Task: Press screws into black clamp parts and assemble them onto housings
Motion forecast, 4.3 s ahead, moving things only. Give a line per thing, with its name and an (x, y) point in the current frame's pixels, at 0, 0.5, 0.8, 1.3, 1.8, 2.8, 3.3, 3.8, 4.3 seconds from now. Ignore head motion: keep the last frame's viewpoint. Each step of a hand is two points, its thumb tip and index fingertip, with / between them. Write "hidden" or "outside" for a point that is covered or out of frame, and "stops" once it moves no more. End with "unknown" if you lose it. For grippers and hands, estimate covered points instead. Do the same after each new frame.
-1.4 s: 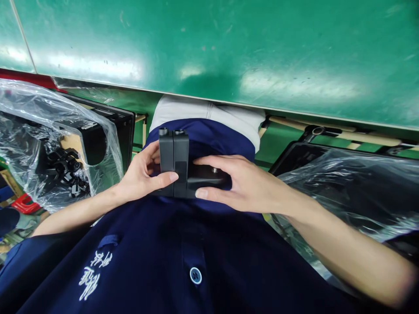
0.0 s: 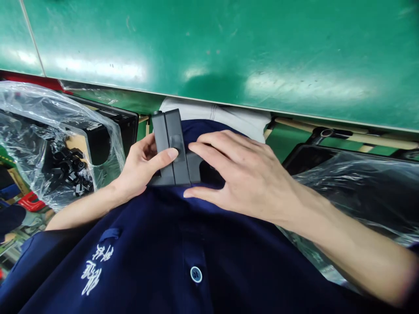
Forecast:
black housing with clamp assembled: (175, 155) (163, 146) (180, 155) (188, 152) (195, 150) (193, 154) (196, 151) (194, 155) (213, 118)
left hand: (182, 146)/(174, 139) (163, 154)/(154, 137) (125, 113)/(159, 125) (146, 187)/(135, 153) (163, 185)/(161, 140) (168, 177)/(164, 139) (167, 171)/(164, 142) (165, 178)/(162, 149) (163, 148)/(155, 111)
right hand: (185, 183)/(186, 145) (175, 194)/(177, 157) (183, 188)/(180, 158) (183, 176)/(186, 150) (216, 129)/(199, 157) (205, 151)/(202, 142) (205, 158)/(207, 135) (200, 171)/(210, 128) (230, 148)/(274, 68)

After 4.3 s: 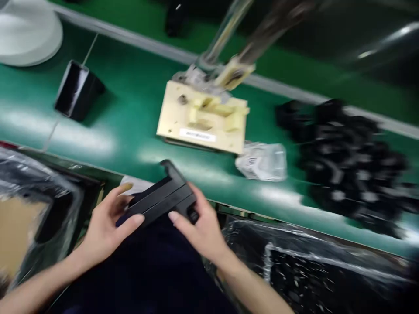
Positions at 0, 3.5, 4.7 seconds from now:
black housing with clamp assembled: (160, 197) (334, 29) (334, 29)
black clamp part with knob: hidden (374, 207) (261, 229)
right hand: (168, 213)/(178, 182) (396, 194)/(393, 184) (283, 239)/(272, 222)

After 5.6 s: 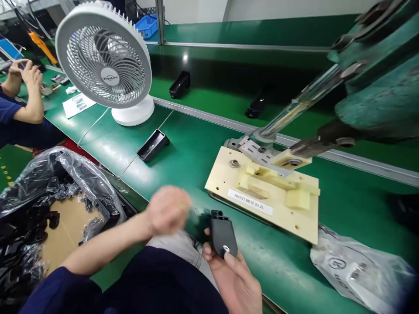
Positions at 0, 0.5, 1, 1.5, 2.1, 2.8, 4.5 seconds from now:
black hooked Bosch housing: (153, 146) (156, 161) (207, 269) outside (168, 264) (163, 279) (142, 271)
black clamp part with knob: (223, 235) (221, 244) (293, 275) (286, 284) (236, 294) (187, 295) (161, 261)
left hand: (182, 212)/(189, 206) (160, 161)/(162, 165) (206, 298)/(207, 252) (207, 311)/outside (177, 286)/(171, 265) (175, 264)/(170, 274) (154, 245)/(157, 261)
right hand: (223, 247)/(215, 230) (237, 266)/(216, 248) (285, 269)/(268, 240) (278, 279)/(263, 254) (232, 303)/(220, 296) (176, 299)/outside (170, 263)/(173, 268)

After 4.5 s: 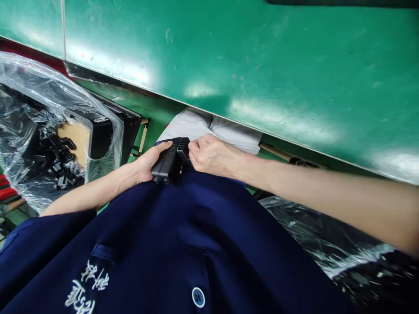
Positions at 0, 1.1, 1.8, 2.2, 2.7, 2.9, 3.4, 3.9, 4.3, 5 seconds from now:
black hooked Bosch housing: (166, 162) (177, 168) (171, 172) (172, 170) (171, 168) (170, 169) (160, 152) (165, 165) (161, 161) (161, 150)
black clamp part with knob: (184, 150) (196, 172) (188, 165) (190, 166) (190, 169) (187, 163) (172, 173) (188, 160) (184, 155) (184, 134)
left hand: (172, 139)/(178, 151) (187, 159)/(183, 164) (181, 150)/(182, 170) (184, 150)/(178, 170) (182, 154)/(178, 165) (179, 148)/(177, 166) (171, 135)/(164, 149) (175, 151)/(171, 160) (172, 144)/(165, 156) (162, 137)/(163, 143)
right hand: (194, 149)/(199, 153) (194, 178)/(200, 176) (205, 167)/(207, 174) (203, 172)/(205, 176) (200, 175)/(201, 177) (200, 164)/(202, 171) (180, 179)/(184, 180) (177, 166)/(188, 168) (171, 167)/(182, 168) (165, 164)/(170, 151)

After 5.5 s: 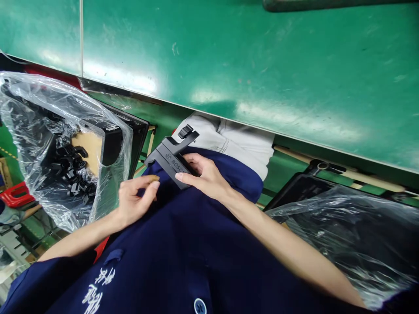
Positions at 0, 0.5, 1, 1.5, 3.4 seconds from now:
black hooked Bosch housing: (172, 164) (185, 172) (176, 167) (177, 169) hidden
black clamp part with knob: (185, 139) (191, 140) (172, 136) (165, 140) hidden
left hand: (157, 175)/(157, 175) (175, 151)/(171, 137) (164, 147)/(159, 139) (161, 157)/(154, 142) (174, 156)/(153, 93)
right hand: (176, 174)/(178, 160) (190, 180)/(185, 163) (191, 167)/(187, 152) (193, 166)/(189, 151) (281, 191)/(272, 134)

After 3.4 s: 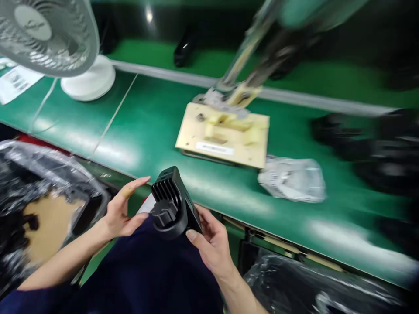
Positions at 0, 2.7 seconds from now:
black hooked Bosch housing: (183, 202) outside
black clamp part with knob: (168, 208) outside
black hooked plastic housing: (185, 47) (273, 216)
right hand: (187, 226)/(185, 202) (332, 245)/(269, 200)

